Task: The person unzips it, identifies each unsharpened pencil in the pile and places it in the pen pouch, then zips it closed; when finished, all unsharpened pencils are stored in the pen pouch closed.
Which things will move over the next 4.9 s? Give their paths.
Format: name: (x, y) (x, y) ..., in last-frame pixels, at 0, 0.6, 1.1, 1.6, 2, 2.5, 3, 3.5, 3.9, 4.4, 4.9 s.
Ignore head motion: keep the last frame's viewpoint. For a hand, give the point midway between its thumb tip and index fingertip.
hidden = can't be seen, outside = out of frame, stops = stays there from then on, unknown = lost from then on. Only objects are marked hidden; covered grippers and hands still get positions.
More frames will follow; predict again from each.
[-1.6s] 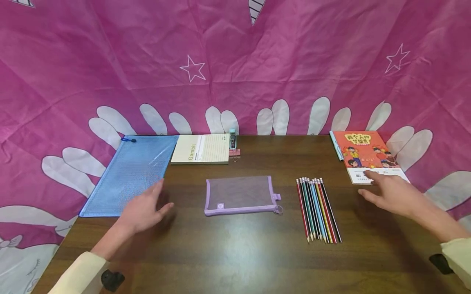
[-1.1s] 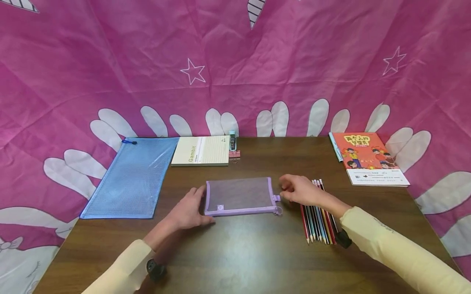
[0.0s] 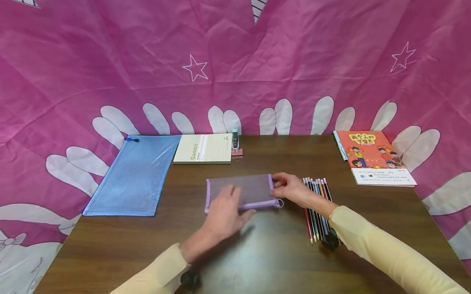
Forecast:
left hand: (245, 199) (279, 205) (276, 210) (268, 209) (267, 209) (261, 211) (242, 212) (226, 212) (221, 212) (217, 215) (215, 214)
right hand: (269, 186) (269, 185) (269, 190) (268, 193) (268, 193) (271, 191) (275, 189) (277, 187) stops

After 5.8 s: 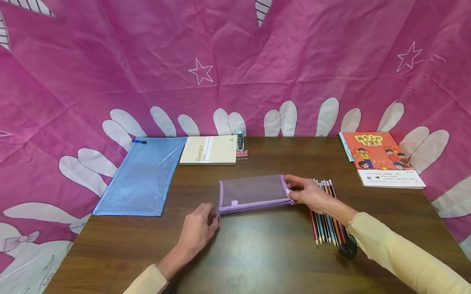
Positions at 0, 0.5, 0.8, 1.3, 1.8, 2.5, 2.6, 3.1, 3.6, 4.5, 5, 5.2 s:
purple mesh pen pouch: (254, 194) (254, 198) (254, 196) (252, 196) (251, 195) (248, 195) stops
left hand: (213, 218) (221, 218) (240, 210) (250, 212) (250, 206) (247, 198) stops
right hand: (284, 187) (283, 187) (283, 185) (279, 183) (294, 178) (320, 200) (320, 201) (318, 205) (316, 203) (312, 203) (312, 199) (314, 198)

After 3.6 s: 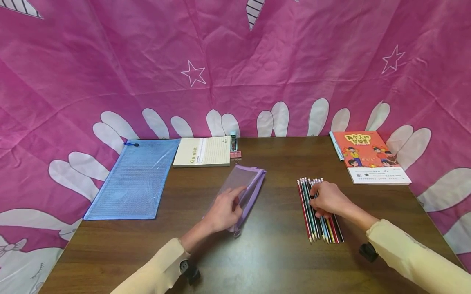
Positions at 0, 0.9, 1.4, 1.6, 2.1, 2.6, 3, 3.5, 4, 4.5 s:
dark striped pencil: hidden (310, 209) (310, 208) (310, 208) (305, 203) (286, 198) (274, 196) (264, 191) (250, 196) (241, 192)
right hand: (309, 201) (305, 201) (305, 197) (307, 196) (299, 194) (286, 186) (275, 184) (266, 180) (250, 189) (252, 184)

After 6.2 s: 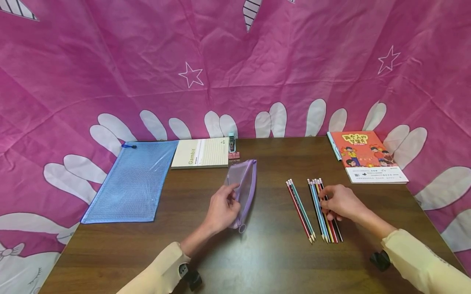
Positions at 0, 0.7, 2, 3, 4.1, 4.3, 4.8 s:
dark striped pencil: (322, 210) (323, 210) (318, 207) (286, 187) (253, 187) (250, 189) (243, 192)
right hand: (318, 203) (317, 201) (312, 200) (287, 180) (255, 181) (250, 184) (246, 188)

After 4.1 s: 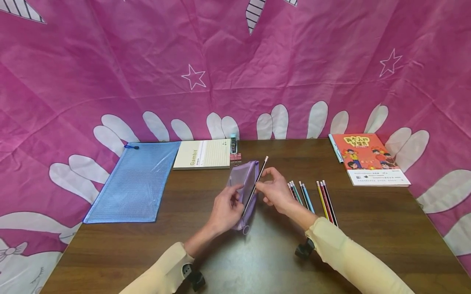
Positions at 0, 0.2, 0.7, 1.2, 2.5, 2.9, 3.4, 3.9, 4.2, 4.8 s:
dark striped pencil: (255, 188) (251, 190) (245, 193) hidden hidden hidden hidden hidden hidden hidden
yellow striped pencil: (324, 210) (324, 210) (324, 210) (324, 210) (324, 210) (324, 210) (323, 212) (323, 214) (323, 211) (312, 200)
left hand: (238, 196) (239, 195) (238, 194) (230, 188) (234, 192) stops
right hand: (257, 182) (252, 185) (247, 189) (266, 185) (320, 201) (320, 201) (317, 202) (315, 203) (315, 200) (308, 186)

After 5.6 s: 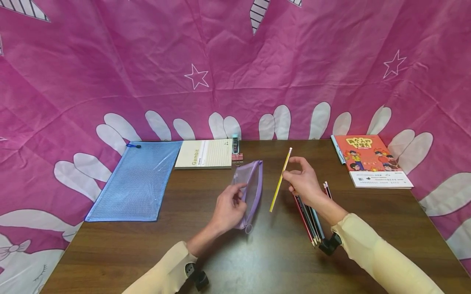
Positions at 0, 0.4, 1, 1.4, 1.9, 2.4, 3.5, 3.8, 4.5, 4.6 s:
yellow striped pencil: (281, 180) (269, 178) (257, 183) (251, 187) hidden hidden hidden hidden hidden hidden
right hand: (284, 169) (272, 167) (259, 174) (253, 181) (251, 184) (279, 177) (327, 198) stops

